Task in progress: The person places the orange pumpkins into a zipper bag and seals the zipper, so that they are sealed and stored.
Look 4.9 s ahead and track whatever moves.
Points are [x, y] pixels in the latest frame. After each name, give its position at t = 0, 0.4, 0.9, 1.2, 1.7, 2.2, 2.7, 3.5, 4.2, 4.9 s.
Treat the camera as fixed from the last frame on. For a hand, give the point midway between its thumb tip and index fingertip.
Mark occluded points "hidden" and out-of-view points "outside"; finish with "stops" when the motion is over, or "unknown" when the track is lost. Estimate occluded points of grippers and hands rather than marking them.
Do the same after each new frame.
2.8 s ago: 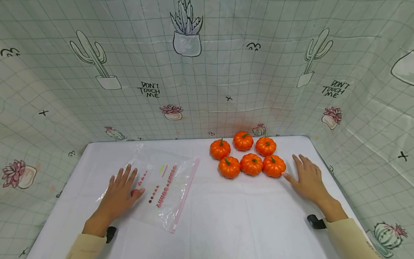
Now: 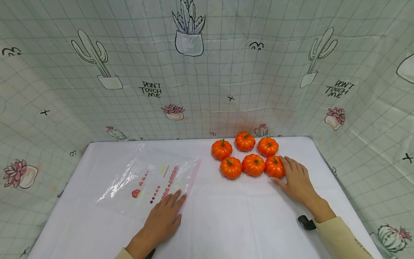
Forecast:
clear plastic zipper bag: [153, 186] [153, 185] [152, 183] [151, 180] [152, 179] [151, 179] [145, 181] [146, 181] [150, 177] [152, 176]
small orange pumpkin: [276, 167] [276, 167] [276, 167] [276, 167] [276, 167] [276, 167] [276, 167] [276, 167] [277, 167] [262, 171]
left hand: [186, 204] [184, 204] [178, 201] [178, 199] [178, 197] [178, 196] [176, 199] [172, 197] [177, 190] [181, 186]
right hand: [276, 168] [276, 168] [277, 168] [276, 168] [275, 166] [274, 166] [274, 166] [274, 166] [276, 166] [262, 172]

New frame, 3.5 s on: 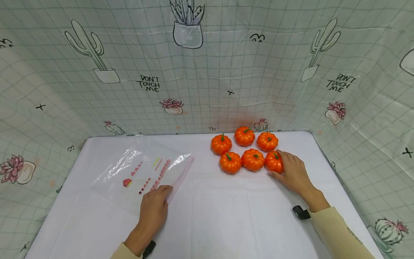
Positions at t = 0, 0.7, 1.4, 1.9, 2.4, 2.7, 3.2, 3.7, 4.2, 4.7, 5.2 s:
clear plastic zipper bag: [145, 176] [149, 173] [151, 171] stops
small orange pumpkin: [274, 161] [276, 162] [262, 166] [236, 175] [214, 178] [205, 178] [196, 177] [190, 179] [187, 178] [184, 178] [180, 177]
left hand: [172, 192] [177, 186] [180, 181] [183, 181] [184, 181] stops
right hand: [274, 161] [275, 162] [261, 167] [235, 175] [215, 178] [205, 179] [196, 177] [189, 179] [185, 178] stops

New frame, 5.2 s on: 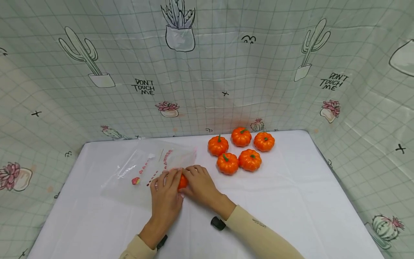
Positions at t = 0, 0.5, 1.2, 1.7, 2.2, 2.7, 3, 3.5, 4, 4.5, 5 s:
small orange pumpkin: [250, 160] [250, 160] [250, 160] [250, 160] [250, 160] [249, 160] [249, 160] [253, 161] [224, 174] [203, 183] [195, 182]
right hand: [183, 179] [182, 178] [200, 177] [217, 172] [246, 161] [255, 162] [254, 162] [256, 162] [229, 176] [207, 184] [199, 182]

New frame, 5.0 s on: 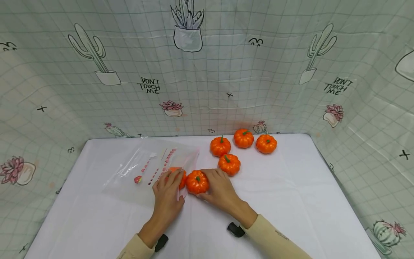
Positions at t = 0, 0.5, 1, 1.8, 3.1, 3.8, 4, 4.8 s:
small orange pumpkin: [177, 178] [163, 178] [158, 178] [150, 178] [150, 178] [150, 178] [150, 178] [133, 172]
small orange pumpkin: [197, 182] [187, 181] [184, 181] [177, 182] [176, 183] [176, 183] [176, 183] [157, 171]
small orange pumpkin: [229, 165] [229, 165] [229, 165] [229, 165] [228, 165] [204, 182] [197, 185] [180, 185]
right hand: [201, 182] [191, 180] [190, 180] [188, 180] [231, 165] [208, 182] [201, 185] [182, 182]

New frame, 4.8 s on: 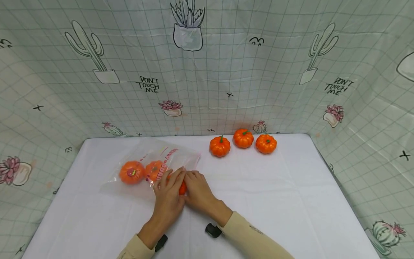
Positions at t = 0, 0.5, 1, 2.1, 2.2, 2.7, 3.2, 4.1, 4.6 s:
small orange pumpkin: [219, 147] [219, 147] [219, 147] [219, 147] [219, 147] [217, 150] [205, 166] [189, 166] [188, 166]
right hand: [182, 183] [193, 179] [216, 165] [222, 148] [222, 148] [220, 152] [208, 167] [192, 167] [196, 168]

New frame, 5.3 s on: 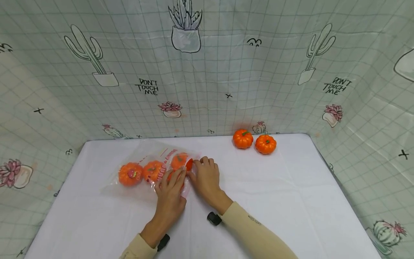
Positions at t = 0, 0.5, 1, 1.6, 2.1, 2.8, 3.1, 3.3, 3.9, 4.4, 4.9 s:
small orange pumpkin: [182, 163] [179, 162] [179, 162] [179, 162] [179, 162] [179, 162] [179, 162] [179, 162] [179, 162] [179, 162] [171, 158]
small orange pumpkin: [243, 139] [243, 139] [243, 139] [242, 139] [242, 138] [235, 146] [226, 155] [220, 163] [206, 175] [196, 174] [186, 171]
right hand: [193, 167] [205, 164] [238, 150] [243, 140] [243, 140] [237, 148] [230, 158] [223, 166] [209, 177] [200, 176] [190, 171]

